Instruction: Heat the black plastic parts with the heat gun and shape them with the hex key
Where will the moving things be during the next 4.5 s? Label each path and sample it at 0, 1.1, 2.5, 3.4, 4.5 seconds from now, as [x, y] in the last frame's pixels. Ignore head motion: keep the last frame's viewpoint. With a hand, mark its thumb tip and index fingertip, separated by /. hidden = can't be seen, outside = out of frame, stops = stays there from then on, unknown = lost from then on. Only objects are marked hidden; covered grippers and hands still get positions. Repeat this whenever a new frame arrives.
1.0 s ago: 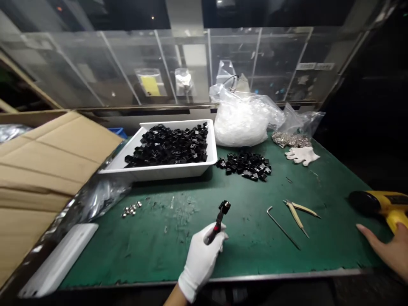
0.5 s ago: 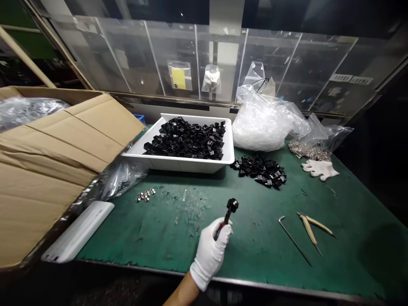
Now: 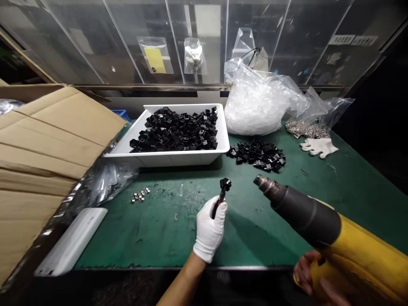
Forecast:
yellow heat gun: [354, 248] [312, 223] [310, 224] stops
red and black pliers: [219, 202] [215, 201] [213, 196] stops
small black plastic part: [226, 184] [221, 183] stops
left hand: [223, 204]/[222, 201] [221, 202]/[220, 199] [217, 198]/[219, 199] stops
right hand: [313, 272]/[302, 260] [300, 252]/[287, 244] stops

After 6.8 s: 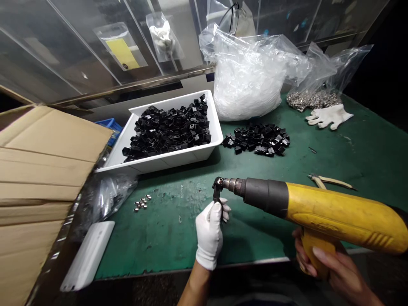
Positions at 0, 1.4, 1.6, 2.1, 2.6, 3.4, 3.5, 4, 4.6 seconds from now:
red and black pliers: [217, 199] [213, 207] [212, 208] [208, 213] [201, 217] [203, 220] stops
small black plastic part: [218, 184] [218, 190] [218, 191] [217, 197] [211, 201] [213, 203] [213, 203] [214, 204] [216, 205]
left hand: [217, 203]/[226, 204] [211, 209]/[222, 213] [210, 209]/[222, 214] [207, 215]/[218, 222] [200, 218]/[212, 228] [202, 218]/[213, 229] [202, 218]/[212, 229] [202, 220]/[212, 231] [203, 223]/[213, 232]
right hand: [314, 245]/[297, 235] [318, 248]/[297, 237] [318, 246]/[297, 236] [318, 246]/[298, 238] [319, 244]/[299, 239] [319, 244]/[299, 239] [320, 244]/[299, 240] [321, 245]/[299, 239] [324, 246]/[301, 238]

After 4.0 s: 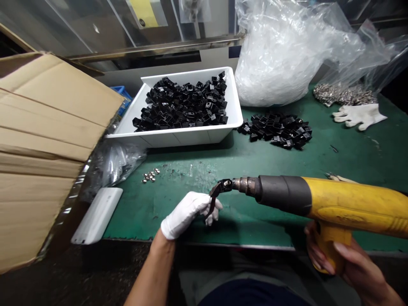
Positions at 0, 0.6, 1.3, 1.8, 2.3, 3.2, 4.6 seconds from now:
yellow heat gun: [335, 205] [338, 206] [340, 206] [341, 207] [340, 206] [349, 206] [342, 206]
red and black pliers: [213, 200] [214, 200] [217, 202] [216, 202] [215, 203] [207, 195] [215, 191]
small black plastic part: [226, 185] [228, 187] [231, 189] [229, 188] [228, 188] [211, 190] [227, 190]
left hand: [213, 198]/[221, 210] [214, 201]/[222, 212] [216, 205]/[224, 214] [216, 203]/[224, 215] [215, 202]/[223, 215] [221, 190]/[211, 192] [222, 185]/[216, 195]
right hand: [332, 240]/[308, 231] [335, 241]/[310, 231] [336, 240]/[311, 231] [337, 241]/[311, 231] [336, 241]/[309, 232] [337, 239]/[311, 232] [341, 243]/[313, 234]

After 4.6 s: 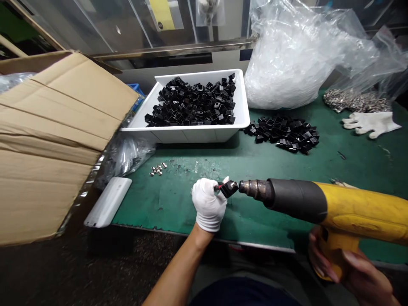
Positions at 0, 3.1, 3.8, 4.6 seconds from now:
yellow heat gun: [344, 211] outside hidden hidden
red and black pliers: [219, 188] [231, 220] [224, 243] [225, 248]
small black plastic part: [230, 188] [231, 195] [233, 229] [235, 234]
metal hex key: hidden [320, 198] [257, 223] [252, 228]
left hand: [226, 182]/[219, 191] [228, 223]/[236, 220] [225, 245]/[230, 254] [226, 250]/[230, 260]
right hand: [341, 248]/[313, 237] [318, 203]/[316, 203] [264, 234]/[260, 242] [255, 237]/[252, 248]

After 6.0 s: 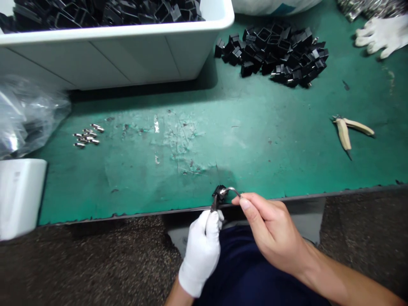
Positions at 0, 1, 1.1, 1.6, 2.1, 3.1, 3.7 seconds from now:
left hand: [214, 214]/[220, 226] [218, 214]/[224, 224] [218, 214]/[225, 224] [219, 215]/[226, 224] [220, 214]/[228, 221] [219, 214]/[221, 223] [220, 214]/[222, 216]
right hand: [243, 206]/[241, 220] [241, 211]/[231, 207] [241, 211]/[231, 206] [241, 212]/[230, 205] [241, 209]/[230, 202] [248, 203]/[258, 222] [248, 196]/[270, 218]

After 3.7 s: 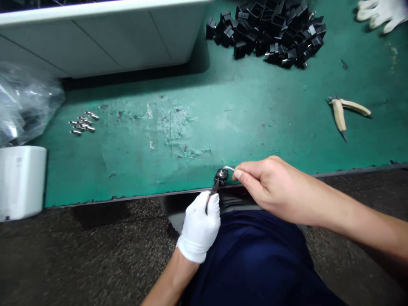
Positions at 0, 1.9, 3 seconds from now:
metal hex key: [233, 170] hidden [243, 164]

